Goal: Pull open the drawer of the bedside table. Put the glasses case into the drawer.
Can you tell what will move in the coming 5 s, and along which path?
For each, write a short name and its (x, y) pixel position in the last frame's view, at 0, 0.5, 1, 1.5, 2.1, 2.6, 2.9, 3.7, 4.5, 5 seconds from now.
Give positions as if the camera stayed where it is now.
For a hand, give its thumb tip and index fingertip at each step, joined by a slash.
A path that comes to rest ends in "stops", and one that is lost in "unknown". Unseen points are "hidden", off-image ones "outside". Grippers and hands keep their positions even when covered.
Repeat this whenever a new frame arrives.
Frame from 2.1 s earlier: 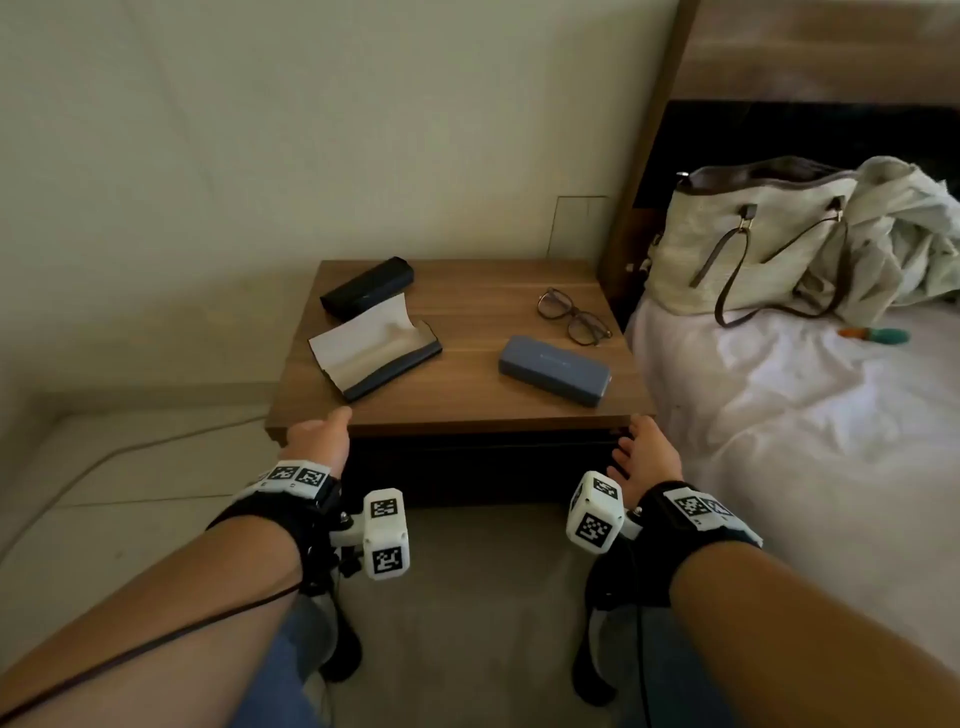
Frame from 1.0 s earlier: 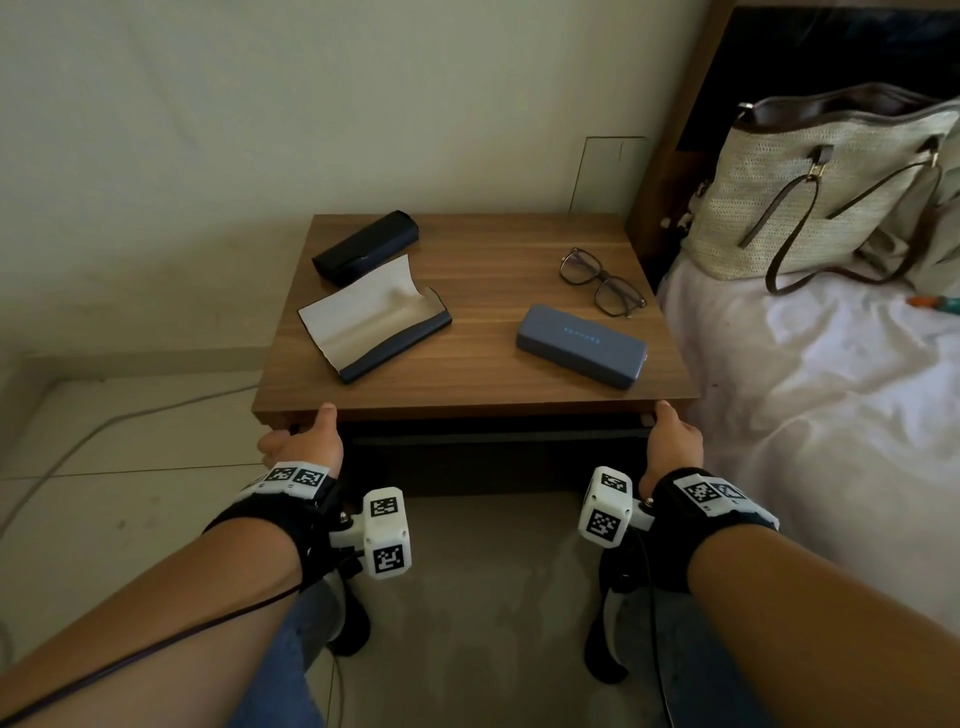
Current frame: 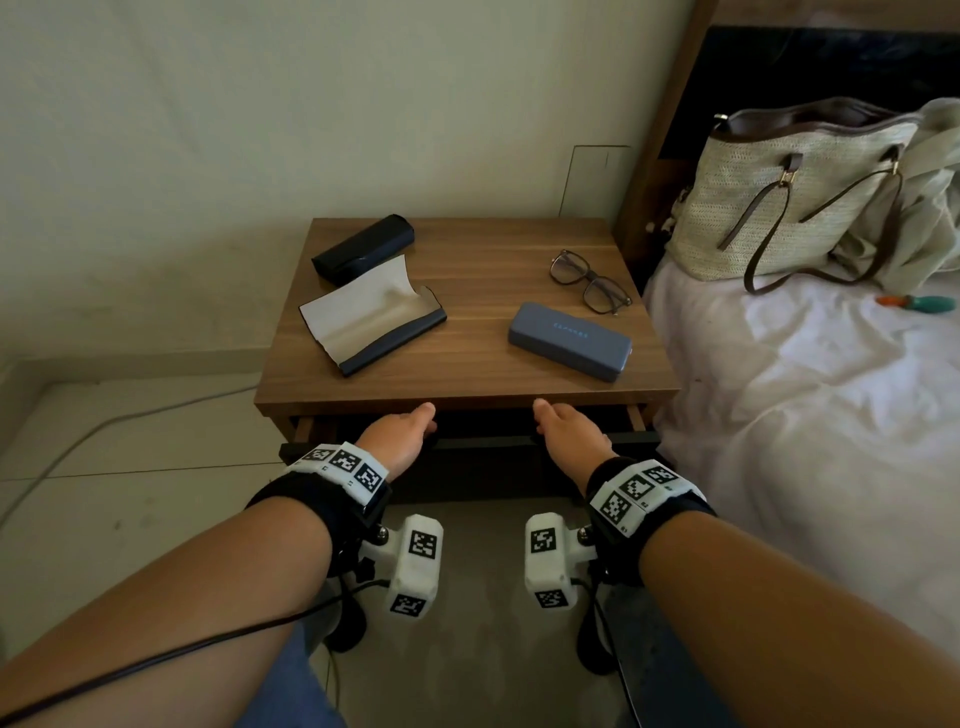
wooden drawer with black front: (480, 449) (479, 461) (475, 488) (483, 500) (502, 496) stops
blue-gray hard glasses case: (570, 341) (570, 341) (570, 341) (570, 341) (570, 341) (568, 340) (570, 338) (552, 393) (525, 458) (516, 434)
left hand: (427, 400)/(435, 423) (436, 436)/(431, 455) (418, 501)/(431, 502) (414, 534)/(434, 521) (468, 398)/(477, 403) (507, 324)/(502, 321) (521, 315)/(511, 313) (500, 370)/(485, 380) (471, 453)/(468, 460) (480, 440)/(470, 425)
right hand: (547, 400)/(538, 419) (526, 448)/(520, 455) (542, 522)/(533, 523) (552, 539)/(547, 542) (572, 409)/(584, 402) (610, 358)/(634, 352) (607, 355)/(628, 348) (607, 389)/(612, 393) (573, 445)/(577, 451) (557, 442)/(564, 444)

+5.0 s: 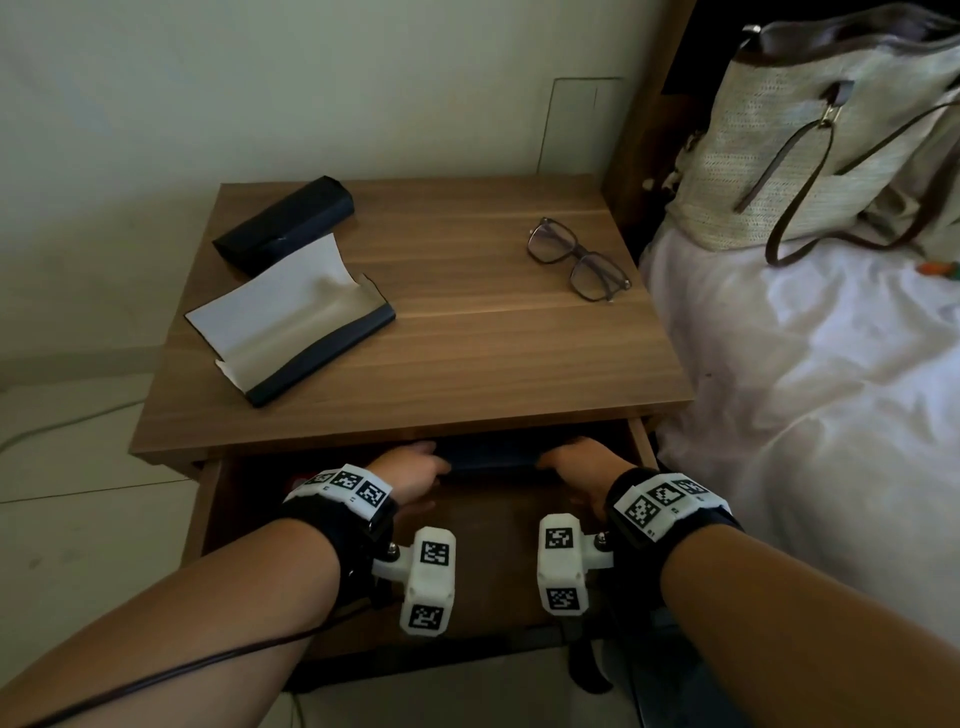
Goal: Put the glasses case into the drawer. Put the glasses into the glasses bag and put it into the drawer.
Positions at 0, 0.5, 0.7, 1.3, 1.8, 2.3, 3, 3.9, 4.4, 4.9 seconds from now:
black folding glasses case with light lining: (291, 321) (291, 321) (291, 321) (291, 321) (291, 321) (291, 323) (324, 327) (470, 329) (458, 304) (466, 281)
left hand: (448, 467)/(436, 443) (456, 458)/(449, 457) (458, 457)/(451, 463) (466, 468)/(468, 469) (389, 424)/(403, 424) (248, 367)/(244, 394) (243, 366)/(249, 363) (387, 301)/(393, 329) (381, 286)/(397, 304) (388, 258)/(404, 274)
right hand: (542, 466)/(551, 463) (537, 452)/(544, 457) (532, 450)/(535, 454) (522, 455)/(519, 442) (459, 417)/(451, 419) (419, 359)/(415, 366) (466, 366)/(468, 356) (539, 314)/(527, 310) (575, 251)/(566, 255) (582, 243)/(581, 247)

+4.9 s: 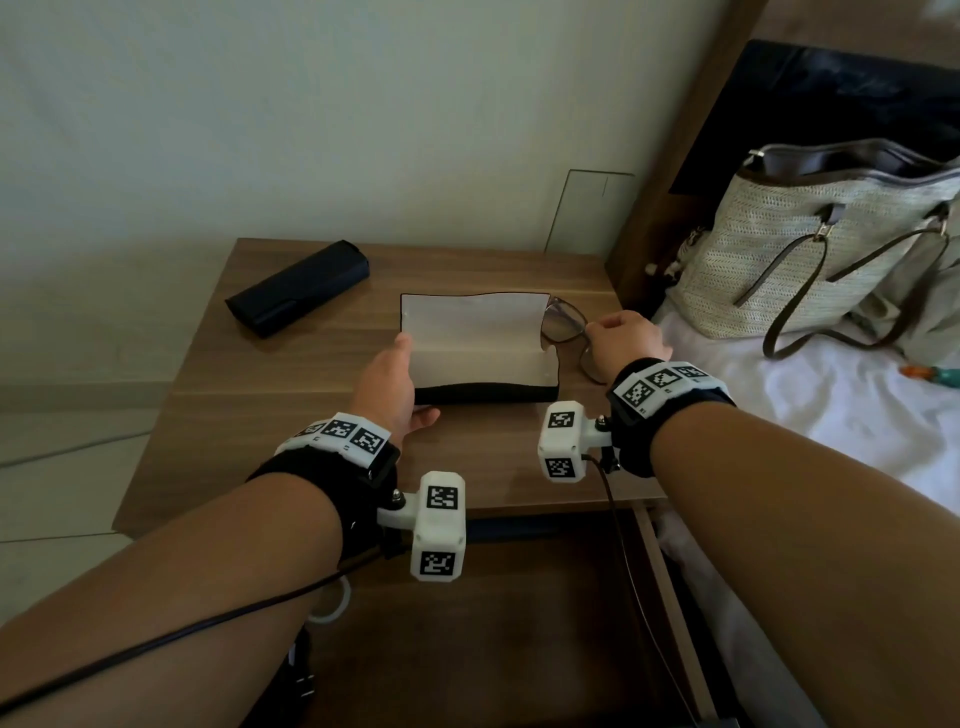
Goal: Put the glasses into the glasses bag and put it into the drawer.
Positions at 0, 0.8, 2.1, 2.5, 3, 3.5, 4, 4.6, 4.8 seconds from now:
black folding glasses case with light lining: (477, 353) (471, 355) (488, 481) (489, 493) (484, 501) (482, 484) (484, 494) (478, 497) (476, 499)
thin-framed eyeglasses: (581, 333) (588, 343) (507, 470) (497, 503) (480, 519) (478, 482) (479, 488) hidden hidden
left hand: (405, 331)/(419, 346) (398, 337)/(413, 353) (394, 437)/(444, 460) (389, 453)/(433, 461) (377, 465)/(427, 483) (355, 448)/(412, 460) (342, 446)/(408, 454) (346, 460)/(405, 450) (344, 469)/(406, 454)
right hand: (592, 325)/(590, 327) (606, 349)/(598, 351) (525, 475)/(516, 467) (517, 511)/(505, 496) (544, 487)/(549, 427) (624, 460)/(588, 431) (623, 460)/(585, 436) (622, 473)/(583, 442) (621, 478)/(582, 443)

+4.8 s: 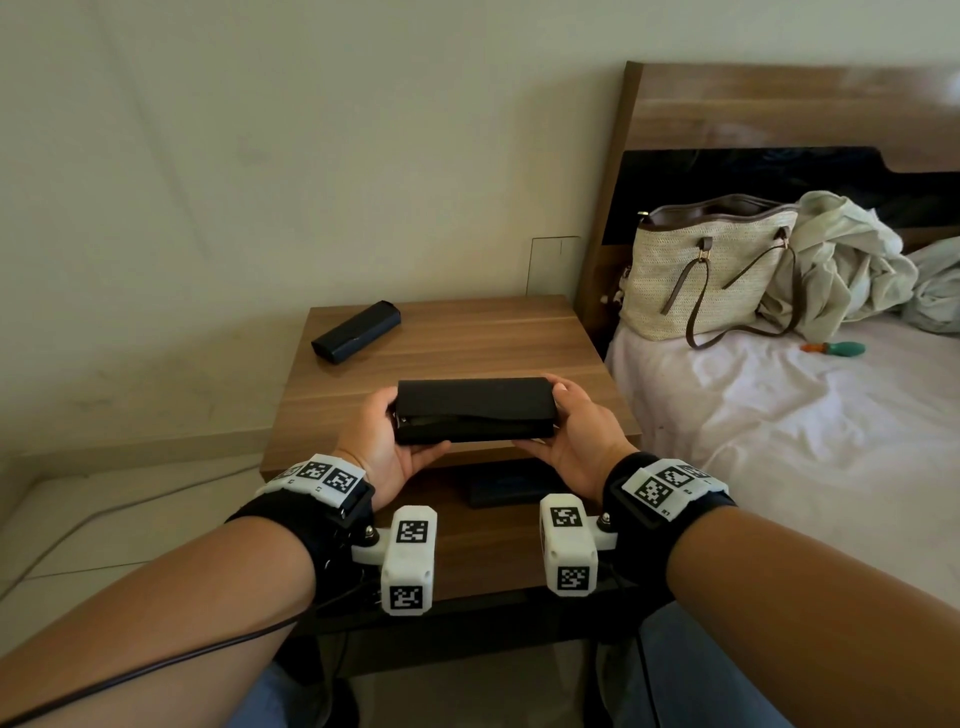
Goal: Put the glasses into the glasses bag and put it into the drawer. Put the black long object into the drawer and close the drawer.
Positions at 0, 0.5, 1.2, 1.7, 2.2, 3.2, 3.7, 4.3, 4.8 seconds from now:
black folding glasses case with light lining: (475, 410) (479, 424) (504, 500) (505, 511) (515, 525) (512, 535) stops
left hand: (405, 387)/(435, 390) (414, 398)/(433, 407) (460, 464)/(459, 475) (469, 480)/(469, 491) (476, 491)/(480, 514) (465, 486)/(461, 506) (436, 456)/(449, 476) (367, 370)/(368, 378) (330, 329)/(326, 340)
right hand: (555, 390)/(533, 377) (554, 390)/(542, 398) (536, 471)/(543, 477) (537, 492)/(543, 497) (555, 507)/(561, 501) (536, 480)/(537, 491) (478, 440)/(466, 457) (437, 364)/(427, 380) (391, 302)/(394, 310)

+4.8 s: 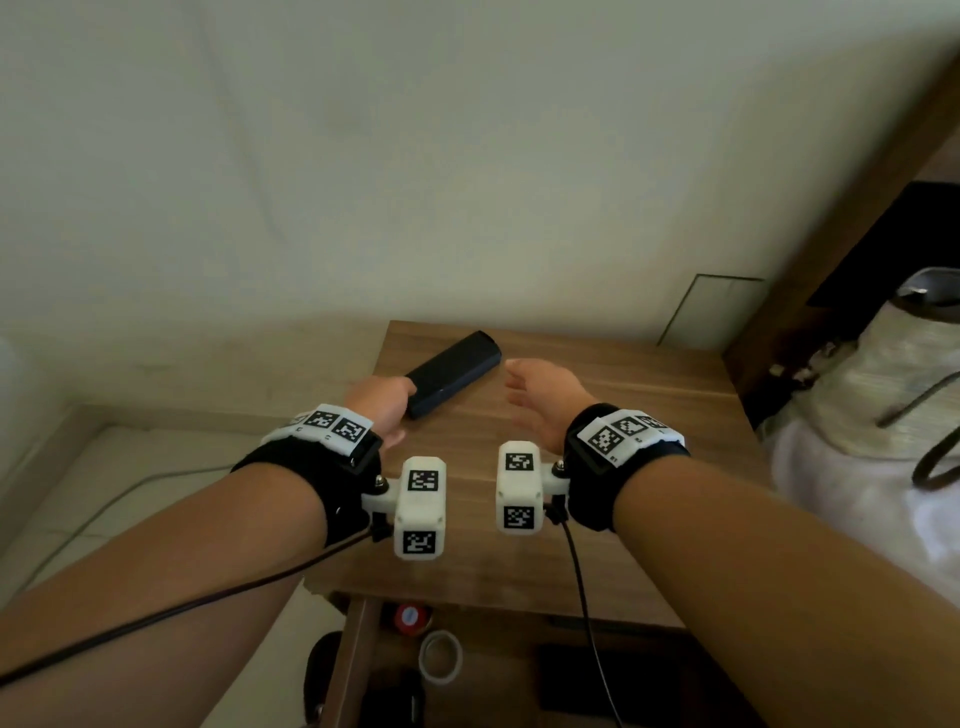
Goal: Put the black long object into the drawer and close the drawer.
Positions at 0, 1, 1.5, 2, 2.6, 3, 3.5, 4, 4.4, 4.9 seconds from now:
long black case: (449, 374) (454, 393) (497, 445) (585, 599) outside (624, 716) (619, 697) (617, 691) (627, 719) outside
left hand: (415, 390)/(406, 393) (413, 395)/(406, 404) (443, 439)/(433, 440) (541, 567)/(515, 564) (583, 674)/(541, 672) (572, 681)/(549, 711) (573, 680)/(546, 709) (573, 687)/(549, 711) (580, 688)/(556, 709) outside

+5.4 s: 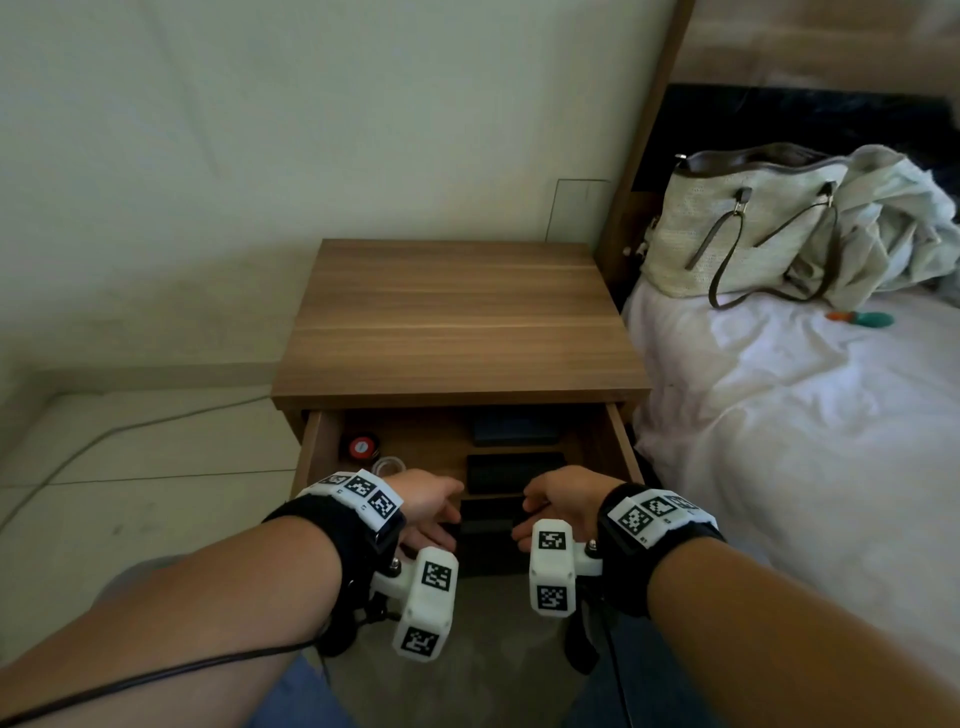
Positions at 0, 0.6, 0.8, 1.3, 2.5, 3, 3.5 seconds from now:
wooden drawer with black front: (470, 489) (472, 482) (473, 476) (472, 461) (468, 421) stops
left hand: (461, 483)/(461, 520) (464, 469)/(459, 503) (461, 457)/(458, 492) (444, 433)/(431, 457) (434, 375)/(421, 402) stops
right hand: (522, 498)/(524, 514) (512, 480)/(512, 501) (506, 473)/(506, 489) (525, 449)/(533, 458) (518, 381)/(526, 398) (516, 376)/(526, 393) (520, 372)/(527, 388)

